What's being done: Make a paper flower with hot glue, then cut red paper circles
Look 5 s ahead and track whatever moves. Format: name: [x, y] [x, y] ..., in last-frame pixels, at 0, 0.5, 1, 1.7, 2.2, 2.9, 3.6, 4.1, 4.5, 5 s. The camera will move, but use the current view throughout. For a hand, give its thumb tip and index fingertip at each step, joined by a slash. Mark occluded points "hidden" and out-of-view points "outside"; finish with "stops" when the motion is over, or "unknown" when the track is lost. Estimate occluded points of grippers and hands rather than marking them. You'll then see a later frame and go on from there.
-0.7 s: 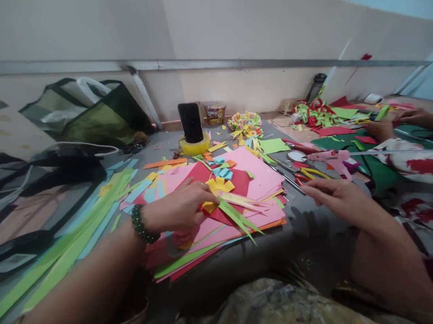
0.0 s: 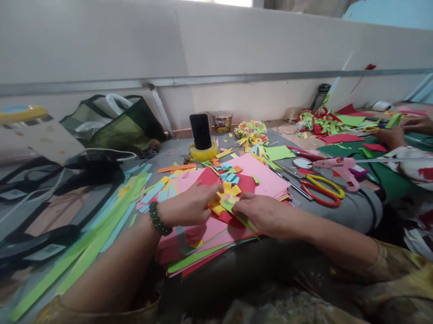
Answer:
yellow paper flower with green and pink tails: [225, 198] [222, 198] [219, 198] [223, 196] [223, 196] [221, 188] [215, 160] [219, 163] [221, 159] [220, 163]
left hand: [205, 209]/[224, 197] [208, 207]/[222, 192] [209, 207]/[227, 190] [209, 171]/[202, 174] [191, 160]/[189, 166] [222, 174]/[214, 171] [218, 170]/[210, 154] [222, 178]/[213, 153] [221, 172]/[212, 152] [221, 178]/[209, 151]
right hand: [240, 215]/[238, 220] [240, 204]/[230, 208] [239, 206]/[226, 213] [224, 167]/[231, 173] [219, 171]/[224, 176] [221, 175]/[215, 172] [220, 173]/[217, 163] [219, 172]/[217, 162] [224, 166]/[221, 157] [222, 171]/[221, 161]

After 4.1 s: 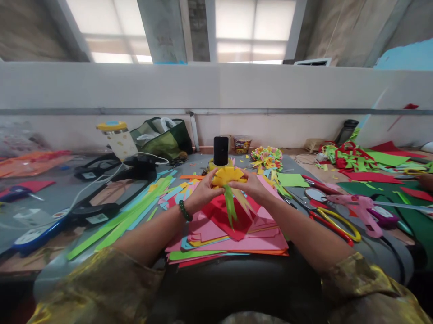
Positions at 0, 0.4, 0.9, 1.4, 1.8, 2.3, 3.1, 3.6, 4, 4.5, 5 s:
yellow paper flower with green and pink tails: [229, 177] [230, 174] [229, 178] [225, 181] [229, 192] [227, 201] [227, 201] [229, 201] [227, 201] [230, 200] [231, 200]
left hand: [229, 191]/[226, 169] [229, 185]/[226, 169] [228, 190]/[223, 167] [227, 190]/[226, 172] [223, 198]/[224, 180] [220, 181]/[214, 181] [212, 179]/[217, 175] [217, 198]/[227, 200] [216, 190]/[224, 190] [215, 204]/[225, 211] [217, 210]/[220, 217]
right hand: [227, 185]/[228, 177] [232, 180]/[232, 173] [230, 185]/[231, 176] [230, 178]/[230, 176] [245, 165]/[250, 162] [245, 163]/[252, 162] [246, 166]/[251, 173] [240, 182]/[239, 178] [248, 168]/[251, 166] [255, 177]/[259, 178] [233, 188]/[238, 186]

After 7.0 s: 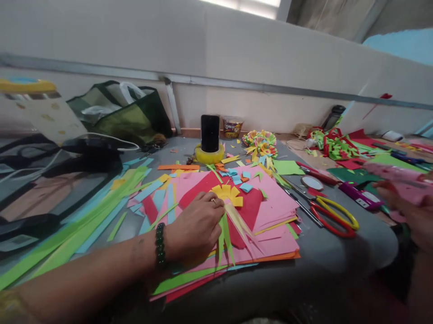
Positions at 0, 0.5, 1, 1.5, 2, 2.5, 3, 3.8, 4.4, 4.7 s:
pink hot glue gun: hidden [267, 192] [255, 190] [257, 192] [255, 188] [255, 187] [259, 193] [371, 188] [356, 192] [356, 193]
left hand: [217, 220]/[221, 226] [219, 219]/[225, 223] [219, 220]/[229, 219] [219, 221]/[229, 221] [219, 222]/[229, 220] [219, 222]/[230, 219] [219, 221]/[227, 222] stops

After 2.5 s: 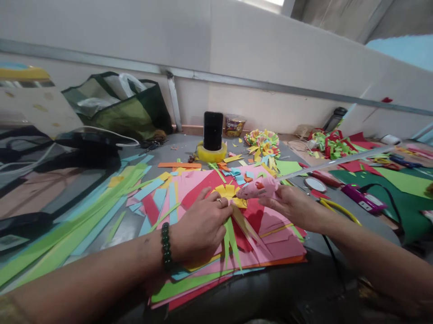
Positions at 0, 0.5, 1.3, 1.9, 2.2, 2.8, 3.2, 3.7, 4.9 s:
pink hot glue gun: [262, 188] [266, 195] [379, 192] [363, 196] stops
folded blue paper petal: [250, 175] [250, 175] [250, 175] [250, 175] [250, 175] [248, 177] [260, 158] [250, 158] [237, 199]
left hand: [223, 223]/[234, 220] [223, 222]/[231, 223] [222, 218]/[231, 220] [223, 219]/[230, 224] [223, 218]/[230, 222] [226, 219]/[231, 221] [225, 219]/[231, 220] [231, 187]/[234, 164] [220, 208]/[230, 215]
right hand: [254, 198]/[276, 209] [262, 204]/[284, 214] [354, 189]/[372, 207] [349, 199]/[374, 216] [296, 190]/[291, 190] [256, 179]/[248, 176] [255, 167]/[257, 159] [249, 164]/[248, 160] [240, 202]/[237, 199]

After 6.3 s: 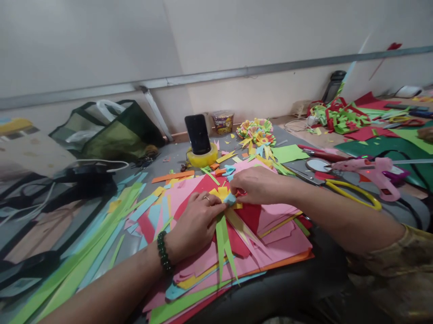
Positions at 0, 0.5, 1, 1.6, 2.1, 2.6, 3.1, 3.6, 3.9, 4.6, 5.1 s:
yellow paper flower with green and pink tails: [222, 197] [222, 197] [222, 198] [221, 197] [223, 197] [225, 199] [224, 199] [226, 207] stops
pink hot glue gun: [373, 171] [373, 171] [373, 171] [373, 171] [373, 171] [373, 171] [373, 171] [373, 171] [373, 171] [333, 174] [296, 176]
folded blue paper petal: [231, 199] [230, 201] [230, 202] [230, 201] [230, 201] [227, 203] [229, 201] [229, 211] stops
left hand: [217, 211]/[229, 213] [216, 212]/[228, 215] [216, 212]/[227, 219] [217, 213]/[227, 220] [218, 214]/[227, 219] [227, 223]/[222, 228] [223, 218]/[215, 226] [221, 220]/[218, 229] [221, 232]/[215, 236] [222, 235]/[215, 244] [222, 239]/[218, 246]
right hand: [237, 199]/[234, 197] [236, 200]/[230, 207] [236, 196]/[228, 203] [234, 201]/[234, 211] [239, 191]/[230, 204] [242, 178]/[230, 189] [240, 199]/[240, 201] [247, 211]/[248, 214] [326, 214]/[322, 216] unknown

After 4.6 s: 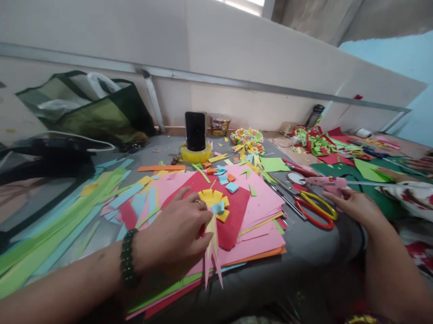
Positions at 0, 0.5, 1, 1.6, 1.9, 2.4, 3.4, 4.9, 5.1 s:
pink hot glue gun: [305, 185] [282, 182] [236, 191] [236, 186] [235, 191] [236, 186] [319, 155] [324, 189] [324, 189]

